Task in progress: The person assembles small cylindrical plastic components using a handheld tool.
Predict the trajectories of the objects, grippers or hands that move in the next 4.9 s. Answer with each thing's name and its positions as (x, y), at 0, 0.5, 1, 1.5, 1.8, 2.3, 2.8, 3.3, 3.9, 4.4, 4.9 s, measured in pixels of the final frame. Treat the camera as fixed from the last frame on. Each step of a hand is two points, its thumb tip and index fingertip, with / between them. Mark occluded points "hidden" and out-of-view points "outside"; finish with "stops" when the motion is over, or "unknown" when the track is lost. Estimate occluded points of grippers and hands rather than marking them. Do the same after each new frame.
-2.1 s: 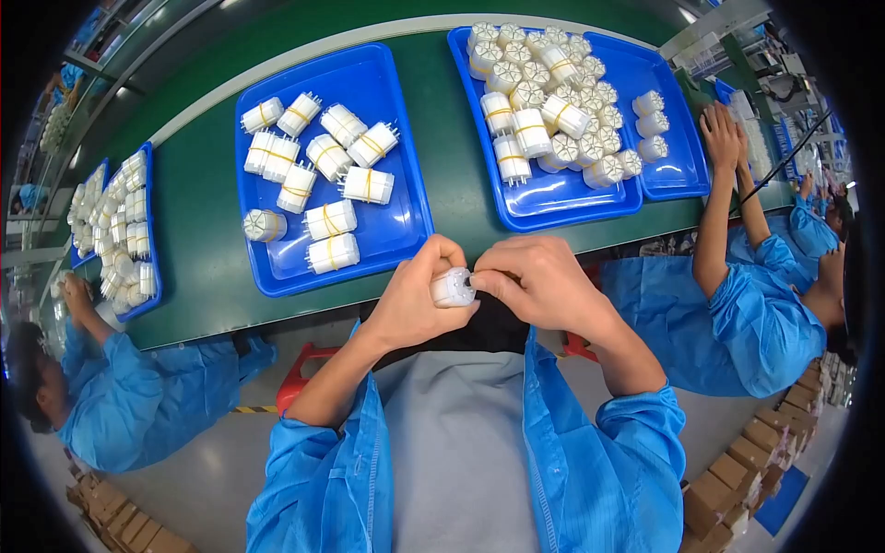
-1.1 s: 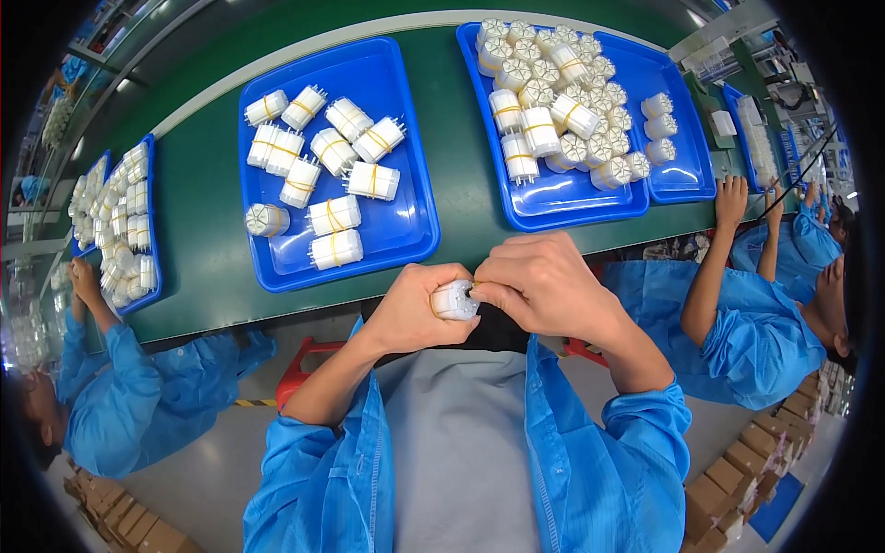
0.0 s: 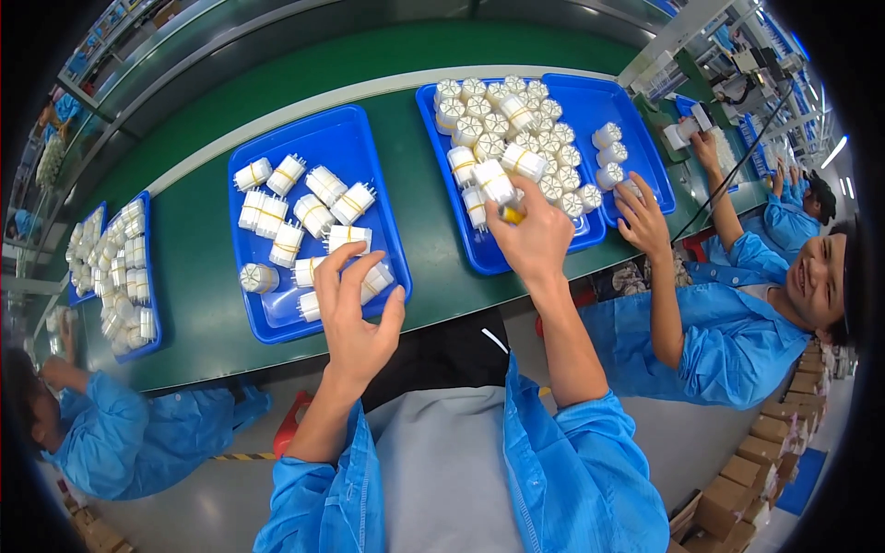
yellow-handled hand tool: (512, 214) hidden hidden hidden (550, 305) (555, 305) (578, 321) (577, 319) (582, 337) (562, 313) (578, 314)
rubber-banded white plastic bundle: (494, 181) (436, 284) (429, 289) (460, 299) (455, 320) (467, 340) (460, 339) (446, 316) (457, 324) (453, 315) (441, 310)
left hand: (395, 293)/(380, 257) (451, 299)/(443, 257) (447, 303)/(437, 280) (452, 312)/(466, 268) (457, 348)/(453, 294) (470, 349)/(486, 339) (457, 337)/(481, 324) (445, 326)/(449, 289) (458, 336)/(459, 298) (460, 328)/(454, 290) (460, 322)/(444, 279)
right hand: (486, 207)/(512, 183) (522, 273)/(524, 298) (556, 271)/(533, 313) (573, 272)/(551, 316) (570, 274)/(543, 317) (571, 273)/(548, 319) (605, 300)/(566, 337) (606, 295)/(566, 334) (620, 321)/(562, 351) (595, 286)/(549, 327) (611, 287)/(565, 326)

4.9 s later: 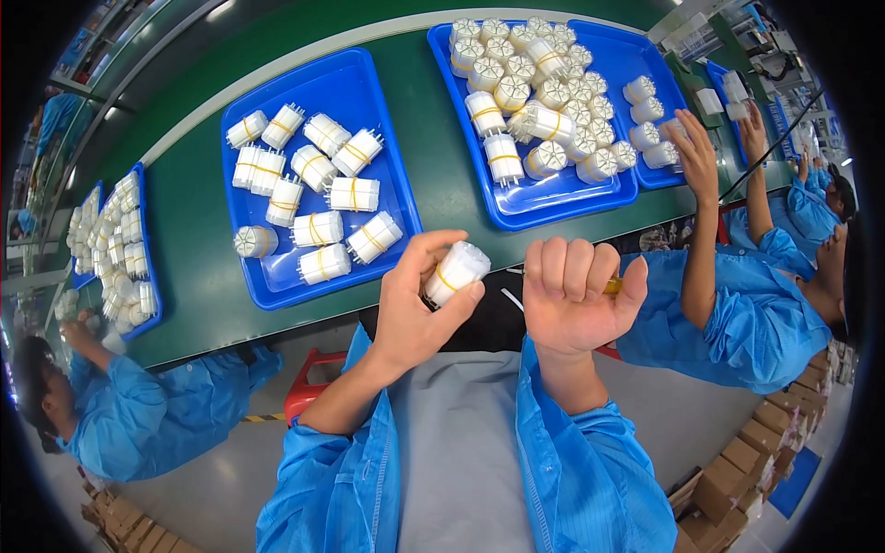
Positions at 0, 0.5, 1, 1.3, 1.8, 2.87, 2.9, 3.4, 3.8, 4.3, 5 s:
yellow-handled hand tool: (610, 286) (606, 290) (603, 291) (603, 290) (496, 286) (478, 282) (478, 285) (505, 280) (493, 282) (499, 278) (507, 272)
rubber-banded white plastic bundle: (456, 274) (463, 285) (459, 305) (454, 301) (438, 302) (437, 284) (434, 279) (335, 271) (300, 259) (304, 318) (353, 111)
left hand: (478, 287)/(460, 237) (451, 284)/(467, 233) (436, 302)/(469, 267) (441, 300)/(461, 271) (473, 330)/(460, 277) (461, 297)/(447, 264) (462, 297)/(444, 258) (384, 273)/(320, 229) (349, 292)/(290, 212) (361, 313)/(266, 288) (369, 119)/(353, 88)
right hand: (648, 259)/(595, 298) (643, 263)/(592, 302) (640, 264)/(590, 302) (638, 260)/(588, 300) (514, 272)/(491, 284) (476, 290)/(482, 294) (480, 287)/(484, 294) (512, 270)/(497, 290) (503, 277)/(490, 292) unknown

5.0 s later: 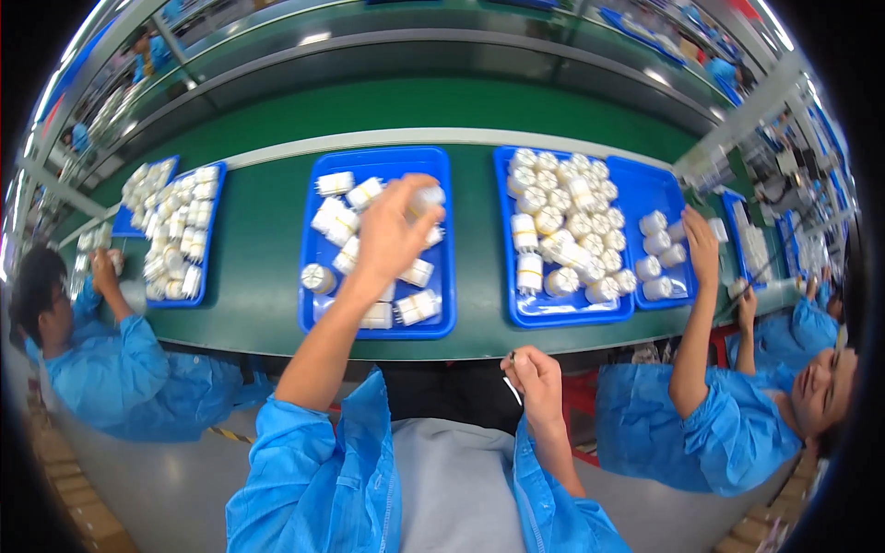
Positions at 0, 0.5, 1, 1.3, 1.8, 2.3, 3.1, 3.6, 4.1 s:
yellow-handled hand tool: (513, 358) (603, 294) (590, 339) (568, 335) (552, 367) (546, 393) (585, 374) stops
rubber-banded white plastic bundle: (426, 202) (420, 185) stops
rubber-banded white plastic bundle: (573, 254) (577, 258) (562, 262) (534, 310) (512, 333) (511, 358) (485, 329) stops
left hand: (437, 212)/(431, 184) (515, 247)/(537, 211) (554, 285)/(558, 252) (533, 328)/(536, 291) (510, 362)/(518, 313) (507, 373)/(516, 357) (477, 343)/(489, 311) (484, 336)/(488, 309) (476, 323)/(498, 311)
right hand: (521, 352)/(506, 366) (588, 282)/(595, 271) (573, 324)/(574, 313) (544, 325)/(548, 318) (519, 349)/(538, 339) (517, 365)/(531, 357) (612, 366)/(570, 385) (609, 357)/(572, 382) (610, 350)/(570, 379)

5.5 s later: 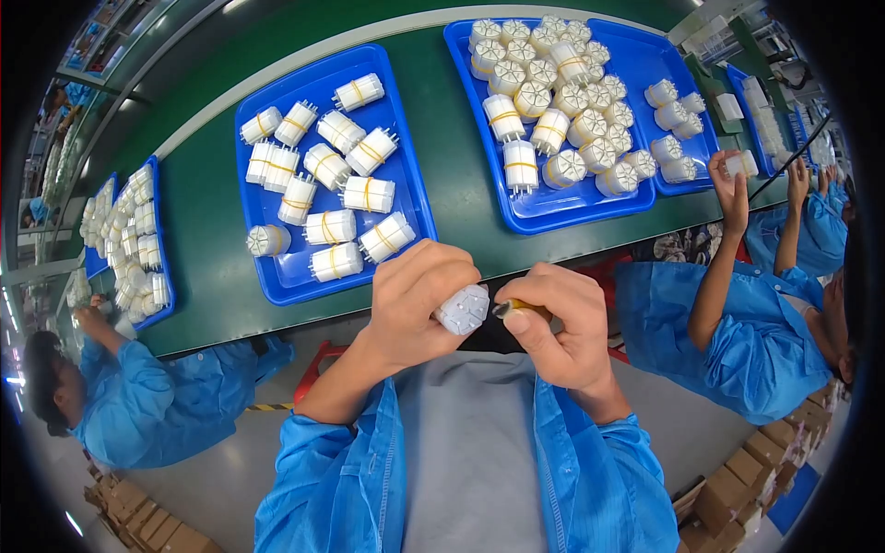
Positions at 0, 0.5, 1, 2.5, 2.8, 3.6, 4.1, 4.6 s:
yellow-handled hand tool: (520, 308) (499, 304) (481, 285) (479, 282) (483, 294) (480, 290) (463, 281) (624, 214)
rubber-banded white plastic bundle: (462, 308) (460, 304) (453, 286) (444, 271) (439, 289) (441, 287) (441, 282) (323, 196)
left hand: (481, 299)/(479, 275) (467, 289)/(468, 274) (460, 274)/(460, 258) (468, 281)/(457, 256) (458, 289)/(450, 265) (460, 282)/(452, 267) (454, 279)/(448, 262) (328, 215)/(314, 176)
right hand: (505, 314)/(508, 301) (491, 313)/(494, 308) (481, 286)/(488, 288) (475, 289)/(482, 293) (468, 298)/(478, 298) (466, 295)/(476, 298) (460, 286)/(471, 285) (601, 194)/(610, 200)

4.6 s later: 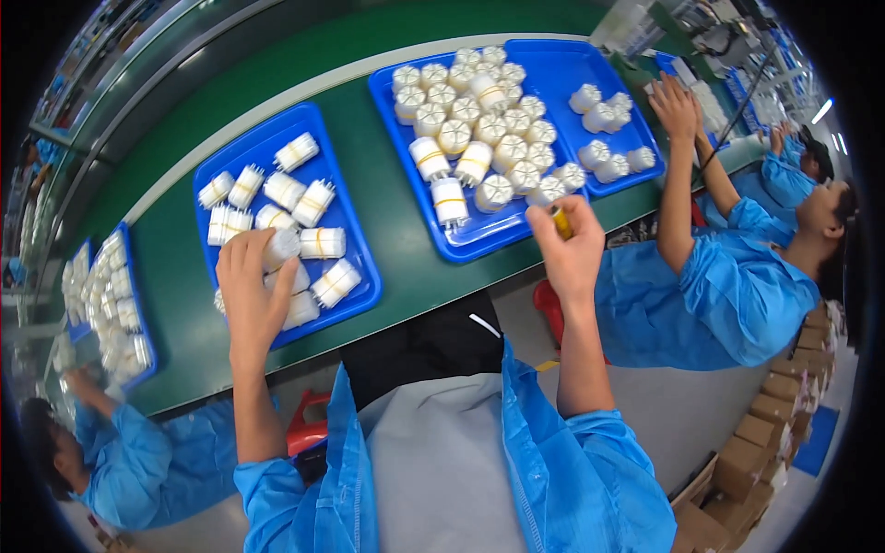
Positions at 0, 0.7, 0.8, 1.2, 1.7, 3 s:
yellow-handled hand tool: (561, 221) (556, 267) (541, 273) (528, 274) (513, 274) (581, 338)
rubber-banded white plastic bundle: (546, 192) (495, 261) (473, 270) (414, 274) (411, 284) (432, 312)
left hand: (287, 266)/(271, 231) (456, 311)/(444, 245) (468, 308)/(453, 240) (408, 279)/(427, 240) (434, 292)/(428, 259) (454, 326)/(445, 286)
right hand: (535, 207)/(547, 211) (529, 260)/(518, 232) (512, 265)/(498, 242) (470, 288)/(458, 289) (490, 272)/(478, 287) (617, 332)/(555, 351)

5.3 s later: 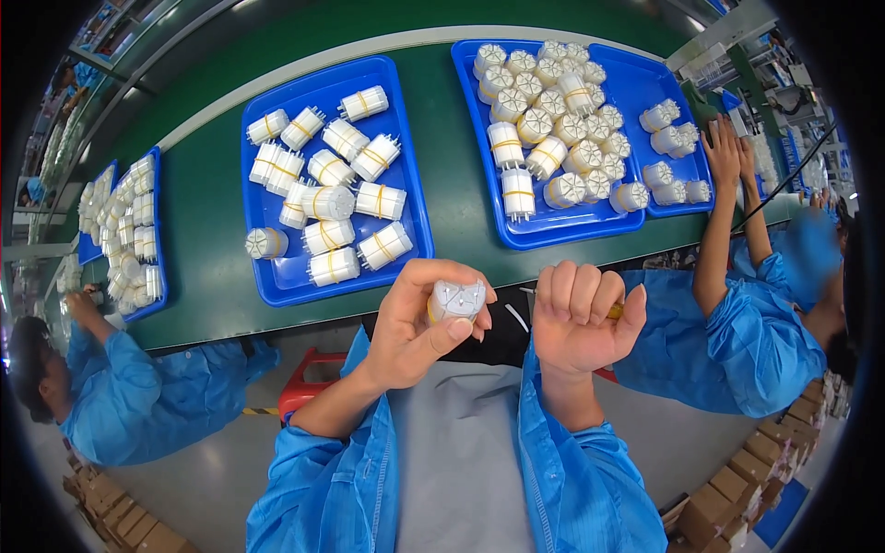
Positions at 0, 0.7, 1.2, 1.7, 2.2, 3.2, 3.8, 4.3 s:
yellow-handled hand tool: hidden (615, 300) (532, 221) (520, 319) (528, 315) (608, 349) (503, 304) (598, 330)
rubber-banded white plastic bundle: (456, 303) (294, 254) (287, 267) stops
rubber-banded white plastic bundle: (517, 192) (517, 192) (517, 190) (466, 279) (454, 302) (465, 306) (470, 299) (458, 294)
left hand: (465, 326)/(467, 268) (307, 261)/(292, 228) (299, 274)/(277, 247) (481, 307)/(473, 243) (462, 301)/(475, 295) (469, 315)/(479, 269) (469, 310)/(483, 265) (478, 314)/(476, 261)

